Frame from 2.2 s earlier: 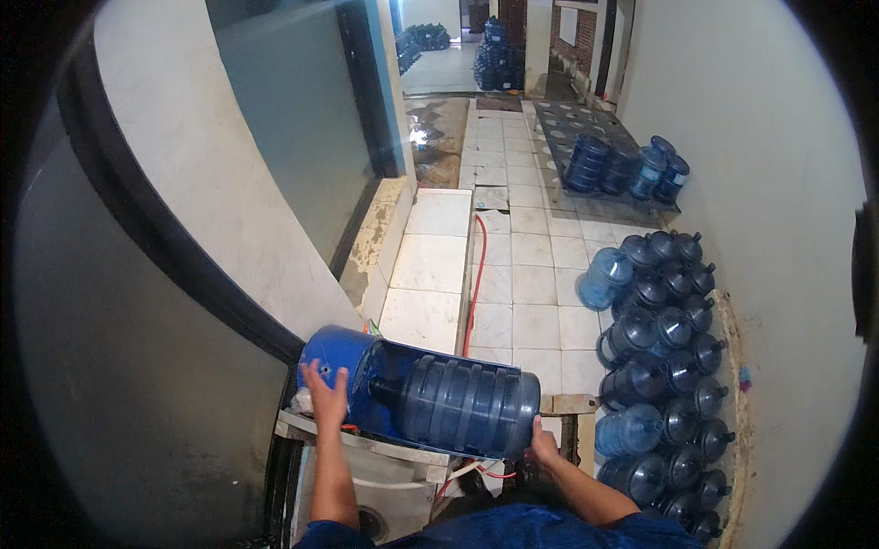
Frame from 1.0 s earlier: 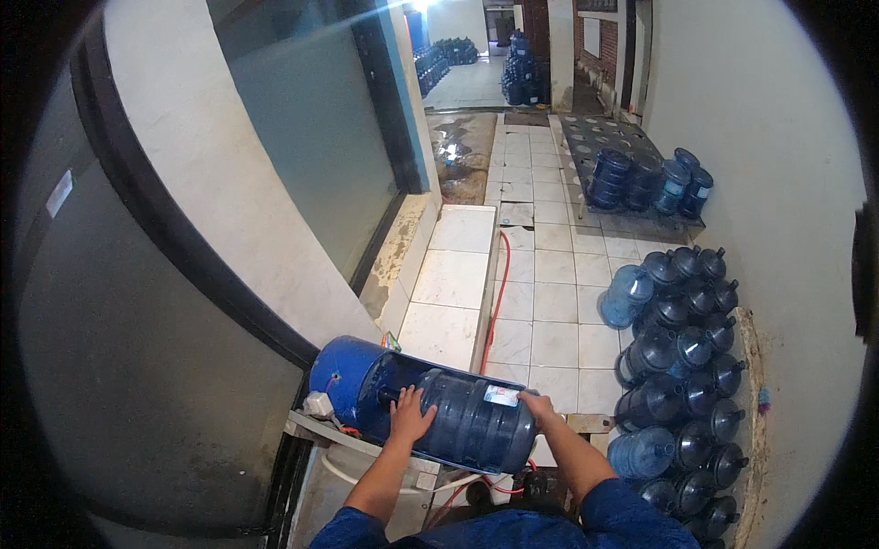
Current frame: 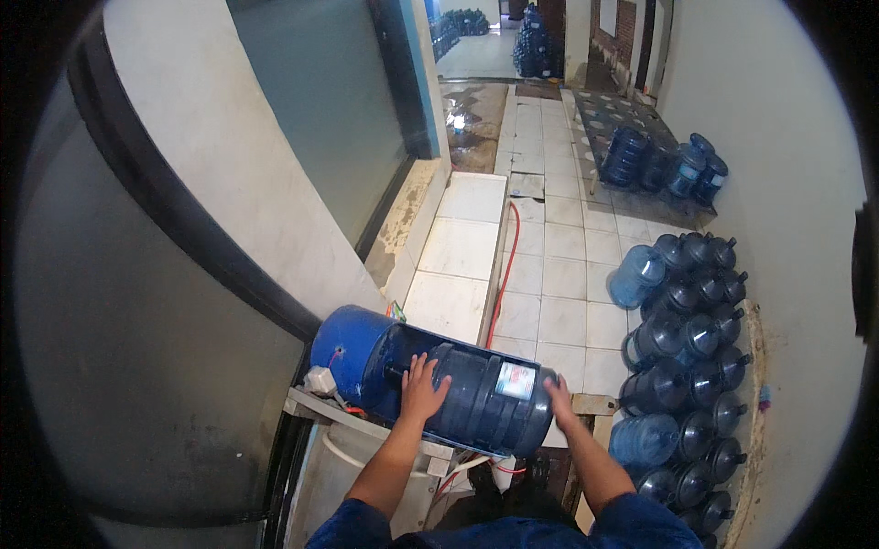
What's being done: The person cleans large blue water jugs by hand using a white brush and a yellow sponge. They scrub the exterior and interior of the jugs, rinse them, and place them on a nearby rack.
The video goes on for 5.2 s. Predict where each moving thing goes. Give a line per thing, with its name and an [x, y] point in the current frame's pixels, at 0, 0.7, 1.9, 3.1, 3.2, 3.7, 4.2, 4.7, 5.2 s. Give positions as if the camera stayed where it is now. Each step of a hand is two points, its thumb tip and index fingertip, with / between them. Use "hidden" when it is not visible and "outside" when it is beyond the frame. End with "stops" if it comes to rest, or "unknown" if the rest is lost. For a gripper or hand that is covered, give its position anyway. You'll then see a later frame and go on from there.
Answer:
large blue water jug with white label: [483, 399] [490, 399] [491, 395] [477, 402] [478, 402] [479, 398] [482, 395] [482, 394] [550, 414]
right hand: [548, 377]/[551, 373] [526, 421]/[566, 394] [524, 422]/[562, 399] [529, 407]/[560, 395] [540, 378]/[558, 383] [538, 379]/[562, 381] [516, 448]/[556, 422] [555, 426]/[546, 428] [594, 440]/[579, 435]

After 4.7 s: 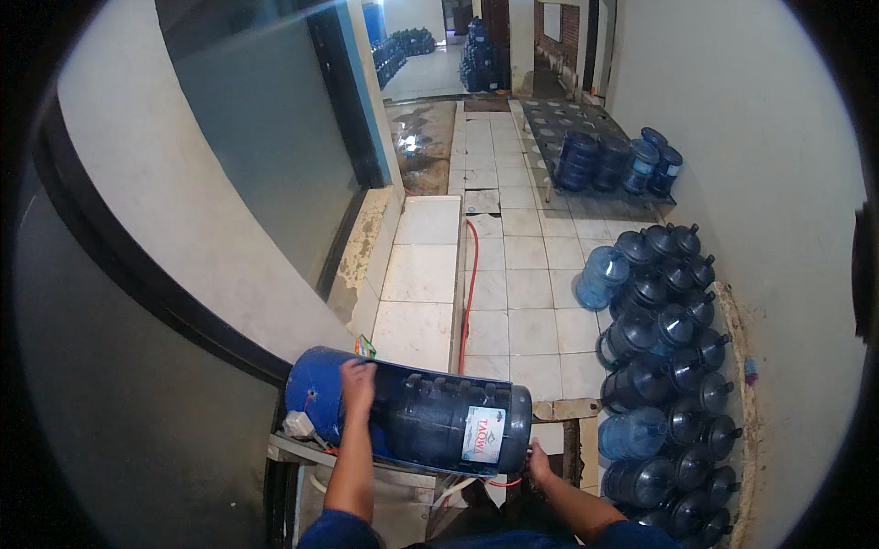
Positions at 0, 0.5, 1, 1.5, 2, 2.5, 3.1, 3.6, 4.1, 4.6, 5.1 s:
large blue water jug with white label: [453, 421] [523, 430] [699, 430] [670, 429] [591, 517] outside outside outside outside outside outside
left hand: [372, 365]/[357, 359] [483, 402]/[446, 407] [625, 419]/[622, 422] [558, 436]/[573, 425] [478, 489]/[500, 463] outside outside/[338, 543] outside/[371, 545] outside [256, 517]/[260, 525] outside
right hand: [533, 439]/[524, 442] [575, 445]/[559, 443] [743, 442]/[745, 428] [718, 437]/[731, 397] [684, 501]/[689, 435] outside outside/[315, 509] [319, 536]/[292, 514] [341, 421]/[350, 420] [365, 412]/[378, 420] [358, 421]/[368, 430]

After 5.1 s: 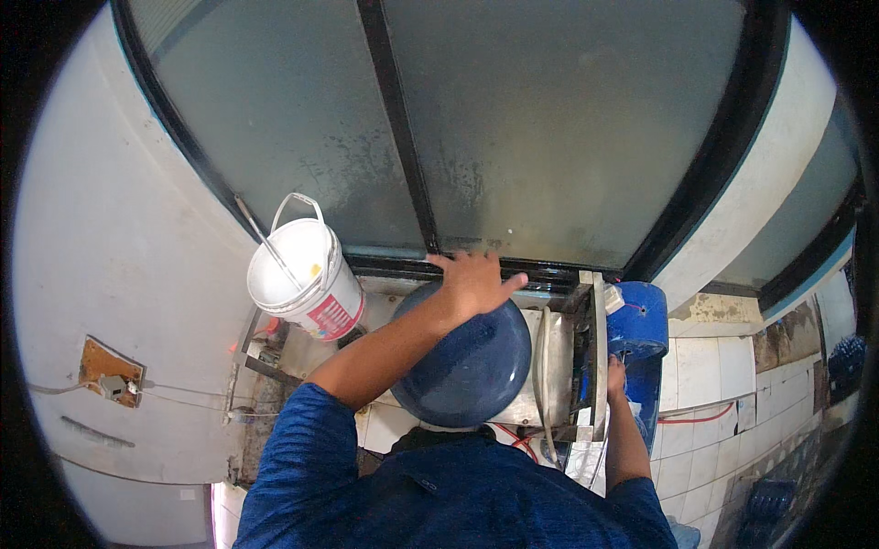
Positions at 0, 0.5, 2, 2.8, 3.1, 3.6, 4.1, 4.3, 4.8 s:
large blue water jug with white label: [460, 357] [527, 330] [481, 327] [475, 331] [471, 334] [485, 328] [480, 331] [474, 336] [475, 322]
white water hose: [540, 377] [540, 377] [540, 377] [568, 394] [572, 422] [529, 420] [551, 446] [561, 432] [518, 419]
left hand: [526, 283]/[495, 267] [548, 397]/[525, 386] [466, 350]/[428, 316] [443, 357]/[424, 315] [415, 356]/[404, 326] [520, 329]/[508, 276] [441, 317]/[437, 283] [479, 357]/[487, 310] [535, 382]/[552, 331]
right hand: [612, 353]/[601, 362] [620, 354]/[612, 364] [542, 330]/[548, 332] [567, 432]/[558, 418] [549, 503]/[563, 478] [523, 515]/[542, 482] [564, 530]/[576, 499] [568, 516]/[578, 486] [514, 318]/[517, 287]

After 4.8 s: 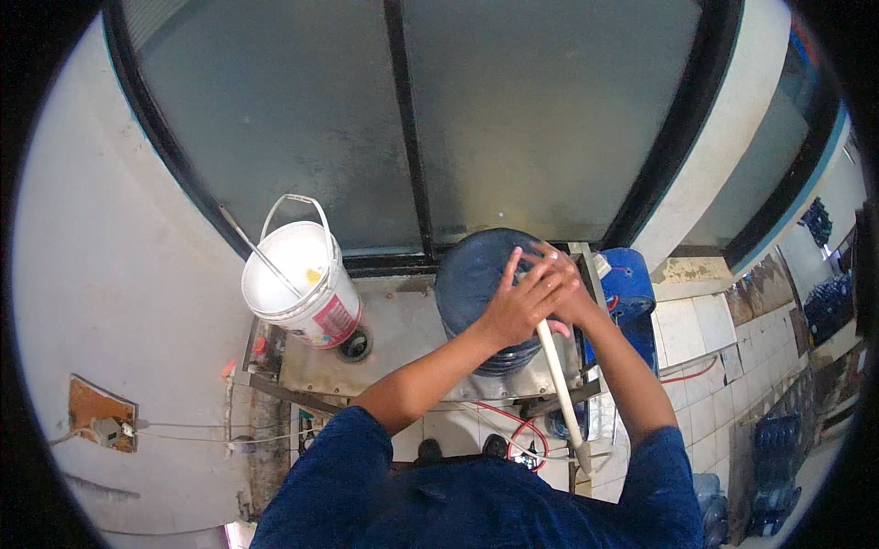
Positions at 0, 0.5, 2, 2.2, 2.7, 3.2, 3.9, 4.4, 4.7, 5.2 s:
white water hose: [556, 373] [512, 371] [561, 355] [546, 303] [551, 324] [535, 332] [501, 303] [509, 308] [505, 325] [494, 313]
left hand: [566, 334]/[574, 284] [543, 370]/[553, 303] [529, 295]/[532, 244] [536, 282]/[515, 228] [529, 341]/[549, 273] [487, 359]/[515, 313] [437, 283]/[450, 273] [443, 265]/[451, 253] [431, 274]/[449, 271] [445, 306]/[453, 293]
right hand: [529, 286]/[526, 257] [460, 235]/[470, 233] [534, 300]/[537, 279] [540, 304]/[541, 277] [559, 337]/[545, 304] [540, 342]/[522, 319] [490, 304]/[475, 282] [484, 304]/[468, 280] [472, 308]/[454, 282] [474, 311]/[458, 290]

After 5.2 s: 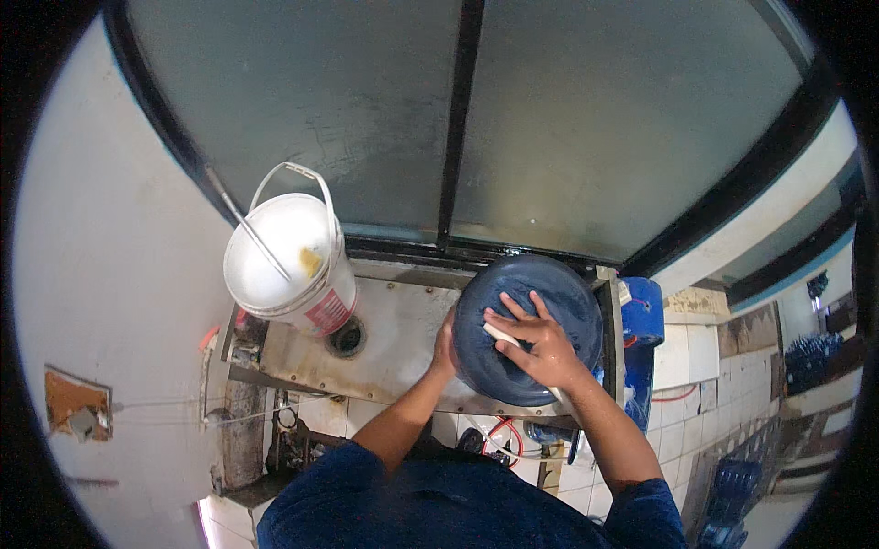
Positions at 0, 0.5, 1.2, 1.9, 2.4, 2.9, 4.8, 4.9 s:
left hand: [458, 316]/[468, 300] [473, 315]/[482, 301] [491, 277]/[508, 282] [468, 332]/[473, 318] [475, 309]/[489, 301] [464, 334]/[468, 324] [472, 296]/[497, 303] [457, 318]/[480, 309]
right hand: [501, 348]/[487, 320] [510, 343]/[505, 317] [505, 344]/[499, 316] [505, 347]/[498, 320] [507, 342]/[500, 315] [505, 345]/[497, 319] stops

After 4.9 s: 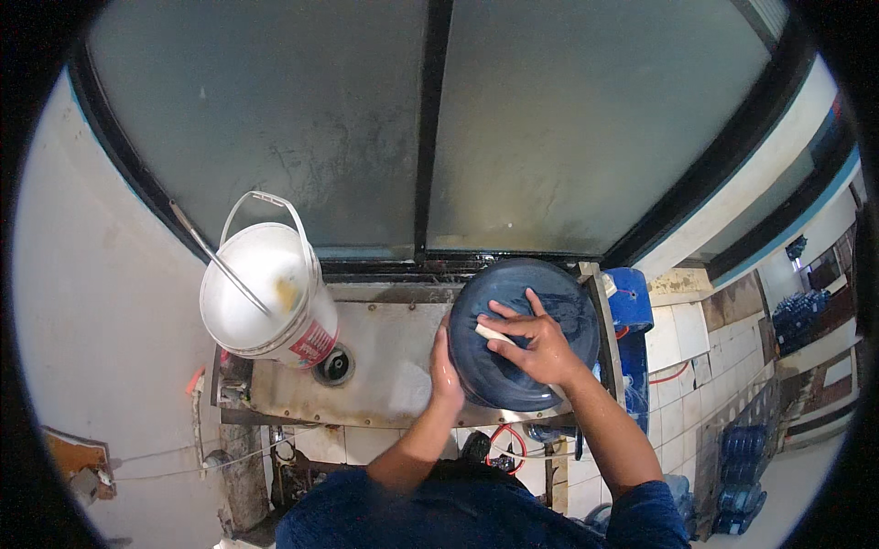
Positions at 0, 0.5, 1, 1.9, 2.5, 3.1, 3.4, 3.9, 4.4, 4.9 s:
left hand: [442, 330]/[464, 318] [480, 257]/[505, 257] [448, 335]/[457, 326] [467, 265]/[493, 257] [460, 318]/[477, 319] [461, 295]/[484, 295] [439, 302]/[464, 284] [466, 286]/[494, 283] [464, 319]/[483, 322] [455, 319]/[474, 319]
right hand: [491, 350]/[481, 328] [493, 336]/[483, 315] [486, 332]/[477, 310] [490, 333]/[482, 311] [488, 344]/[476, 321] stops

